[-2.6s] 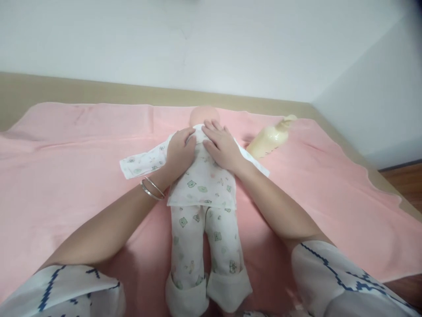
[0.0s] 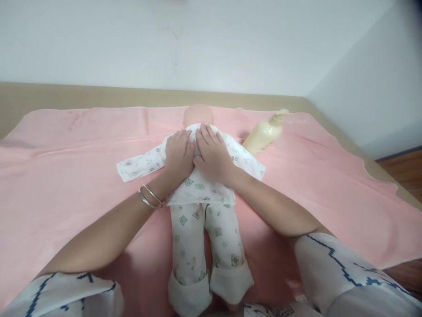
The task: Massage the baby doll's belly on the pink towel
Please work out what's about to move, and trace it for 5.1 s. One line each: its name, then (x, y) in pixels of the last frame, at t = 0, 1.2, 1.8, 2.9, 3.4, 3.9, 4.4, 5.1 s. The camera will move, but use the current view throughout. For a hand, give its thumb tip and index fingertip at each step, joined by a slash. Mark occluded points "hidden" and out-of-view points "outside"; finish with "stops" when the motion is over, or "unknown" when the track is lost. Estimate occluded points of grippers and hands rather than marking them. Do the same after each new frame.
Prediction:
left hand: (191, 137)/(195, 136) (190, 140)/(194, 134) (187, 141)/(193, 134) (193, 146)/(190, 132) (198, 153)/(196, 138) (195, 142)/(195, 134) (197, 155)/(198, 139) (192, 142)/(189, 133)
right hand: (200, 158)/(195, 132) (196, 160)/(192, 140) (191, 170)/(189, 146) (198, 156)/(201, 137) (203, 143)/(203, 128) (189, 169)/(193, 142) (202, 148)/(198, 134) (203, 151)/(206, 135)

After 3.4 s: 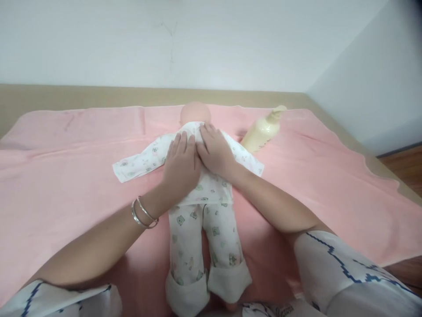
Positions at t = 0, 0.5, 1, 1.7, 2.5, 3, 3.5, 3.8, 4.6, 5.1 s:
left hand: (194, 153)/(192, 137) (192, 142)/(192, 133) (194, 155)/(194, 138) (188, 142)/(186, 132) (188, 139)/(186, 131) (188, 140)/(186, 131) (194, 150)/(188, 136) (197, 154)/(197, 142) (191, 143)/(193, 135) (190, 145)/(185, 131)
right hand: (199, 142)/(199, 127) (185, 168)/(189, 141) (198, 147)/(194, 133) (199, 150)/(203, 134) (196, 155)/(199, 137) (198, 145)/(205, 128) (202, 139)/(205, 129) (204, 139)/(208, 127) (200, 152)/(203, 134) (201, 144)/(205, 129)

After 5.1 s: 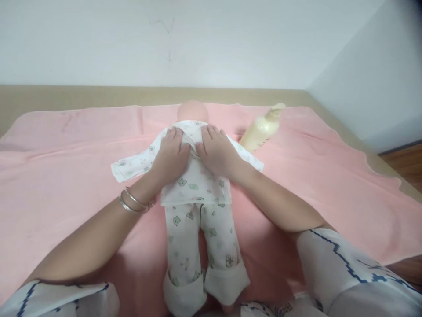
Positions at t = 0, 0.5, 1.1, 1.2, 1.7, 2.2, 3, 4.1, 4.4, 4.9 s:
left hand: (186, 144)/(182, 130) (191, 151)/(187, 136) (183, 139)/(183, 130) (183, 140)/(181, 130) (188, 149)/(190, 137) unknown
right hand: (198, 144)/(203, 128) (197, 142)/(199, 126) (192, 159)/(196, 139) (193, 157)/(196, 139) (195, 147)/(202, 129) (193, 150)/(195, 130) (195, 147)/(194, 125) (194, 152)/(184, 128) (194, 152)/(185, 122) (189, 158)/(185, 138)

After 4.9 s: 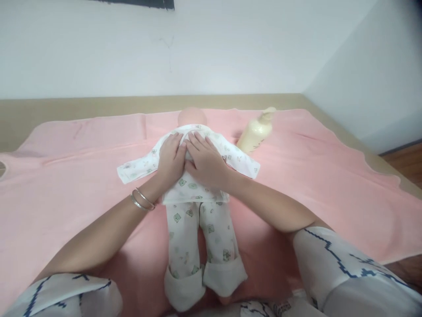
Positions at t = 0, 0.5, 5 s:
right hand: (188, 160)/(184, 141) (243, 100)/(241, 63) unknown

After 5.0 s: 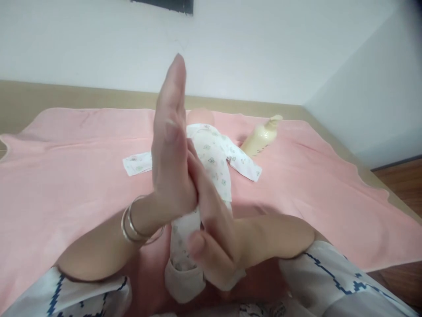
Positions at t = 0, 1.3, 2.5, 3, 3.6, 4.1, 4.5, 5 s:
left hand: (168, 100)/(198, 59) (187, 140)/(192, 133) (199, 143)/(188, 132) (195, 139)/(194, 138) (199, 153)/(202, 150) unknown

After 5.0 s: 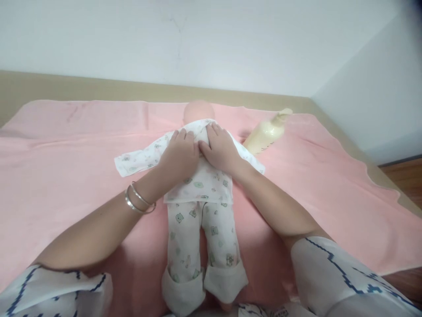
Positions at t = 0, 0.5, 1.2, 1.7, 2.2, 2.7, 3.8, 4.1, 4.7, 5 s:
left hand: (194, 147)/(196, 153) (192, 140)/(193, 148) (192, 147)/(193, 155) (192, 138)/(194, 143) (193, 138)/(193, 134) (196, 150)/(192, 138) (197, 146)/(199, 146) (193, 137)/(194, 140) (194, 138)/(191, 128) (194, 143)/(195, 142)
right hand: (202, 141)/(205, 128) (202, 142)/(205, 131) (203, 137)/(207, 136) (199, 147)/(204, 139) (202, 138)/(204, 135) (203, 138)/(204, 135) (206, 137)/(207, 131) stops

